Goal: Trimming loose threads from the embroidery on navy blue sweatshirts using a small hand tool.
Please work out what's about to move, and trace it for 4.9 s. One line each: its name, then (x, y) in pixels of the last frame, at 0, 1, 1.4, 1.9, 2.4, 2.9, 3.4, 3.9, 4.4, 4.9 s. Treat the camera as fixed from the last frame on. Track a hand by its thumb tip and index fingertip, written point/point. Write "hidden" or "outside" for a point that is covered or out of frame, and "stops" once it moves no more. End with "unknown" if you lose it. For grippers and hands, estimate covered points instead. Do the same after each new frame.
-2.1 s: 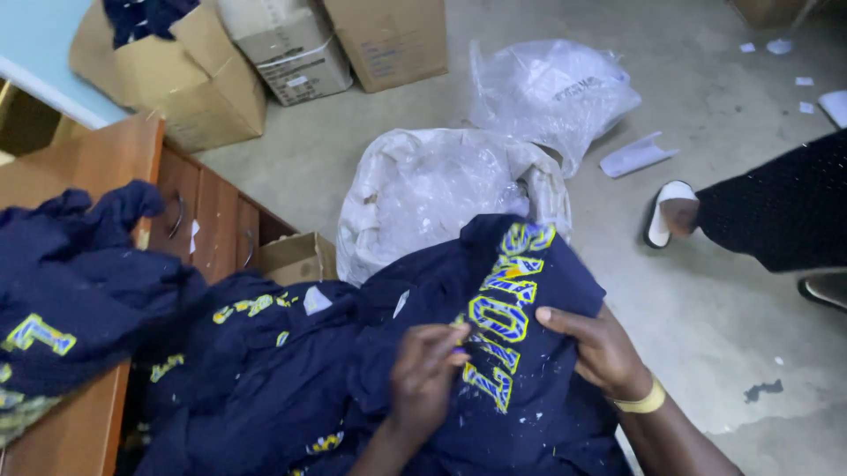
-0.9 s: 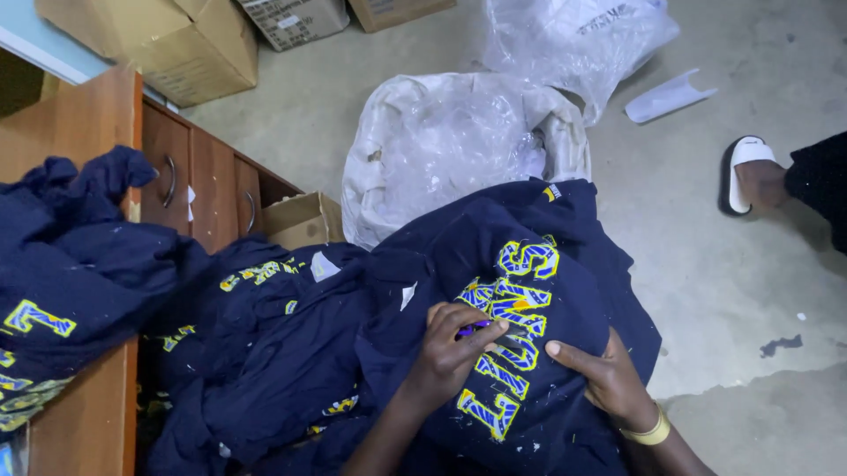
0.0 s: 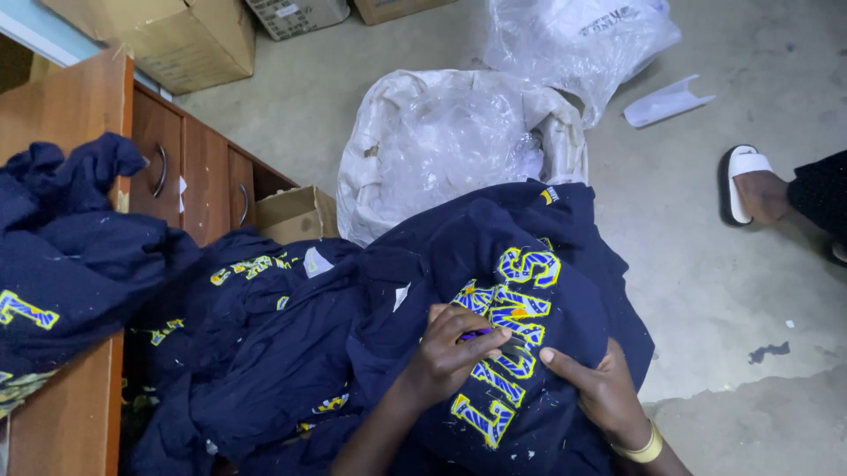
purple thread snips: (479, 335) (481, 344) (490, 343) (489, 343) (523, 383) (510, 376) (483, 358) (489, 351) (476, 354) (482, 354)
left hand: (500, 347)/(508, 333) (502, 348)/(507, 332) (495, 353)/(518, 334) (495, 354)/(517, 336) (542, 389)/(521, 363) (518, 381)/(503, 350) (503, 363)/(507, 338) (499, 362)/(512, 341) (495, 361)/(504, 343) (502, 358)/(511, 342)
right hand: (543, 351)/(540, 320) (557, 346)/(548, 322) (560, 341)/(545, 314) (560, 346)/(551, 319) (561, 376)/(563, 353) (579, 368)/(585, 350) (577, 369)/(573, 332) (580, 374)/(578, 342) (583, 363)/(580, 340) (585, 367)/(577, 348)

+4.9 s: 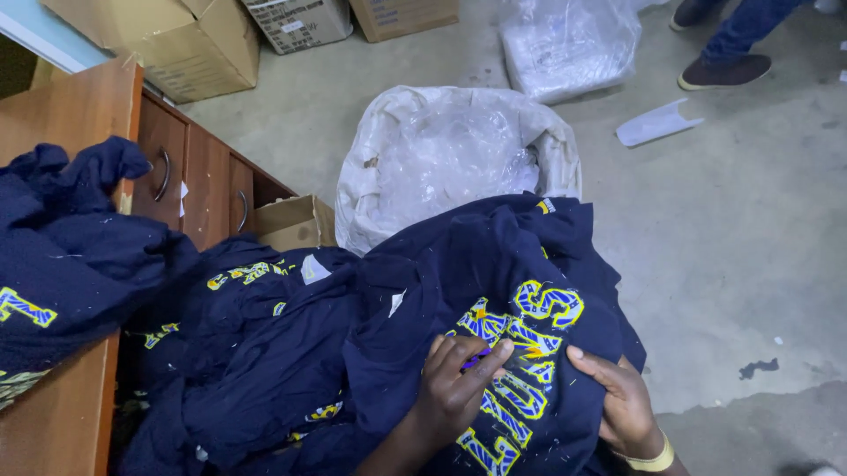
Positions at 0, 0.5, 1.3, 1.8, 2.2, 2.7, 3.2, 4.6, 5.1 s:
purple thread snips: (479, 356) (480, 355) (491, 356) (491, 357) (479, 373) (479, 361) (537, 413) (489, 359) (495, 369)
left hand: (499, 361)/(508, 344) (499, 357)/(511, 344) (509, 367)/(524, 353) (511, 369)/(522, 354) (504, 383)/(513, 364) (507, 375)/(510, 350) (547, 422)/(530, 393) (496, 372)/(520, 355) (504, 379)/(502, 342)
right hand: (578, 374)/(570, 355) (576, 385)/(575, 357) (580, 389)/(579, 362) (577, 385)/(578, 356) (586, 397)/(583, 352) (572, 365)/(569, 318) (555, 390)/(561, 341) (568, 373)/(564, 344) (567, 366)/(563, 335)

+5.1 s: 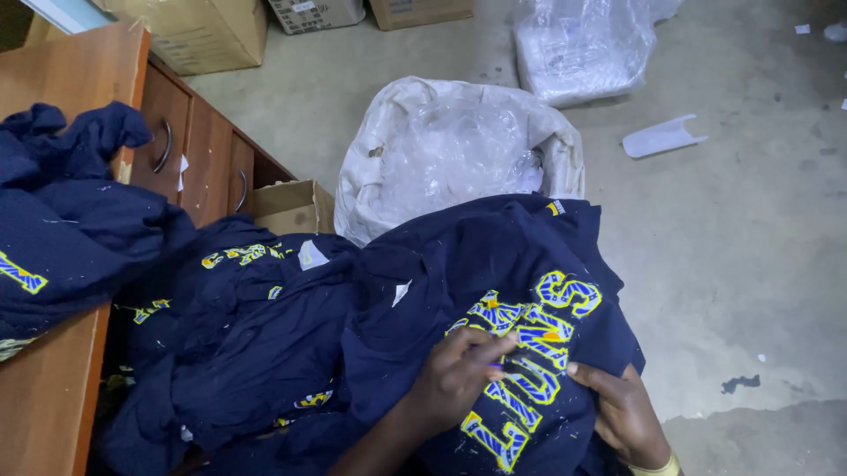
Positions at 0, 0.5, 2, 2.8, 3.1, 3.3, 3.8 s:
purple thread snips: (500, 364) (445, 416) (523, 361) (518, 356) stops
left hand: (509, 374)/(510, 337) (474, 385)/(492, 361) (534, 366)/(511, 326) (513, 363)/(511, 335) (507, 366)/(499, 335) stops
right hand: (569, 365)/(565, 334) (546, 367)/(554, 331) (561, 371)/(556, 350) (561, 376)/(560, 353) (571, 348)/(541, 326) (570, 349)/(542, 327) (567, 359)/(545, 344)

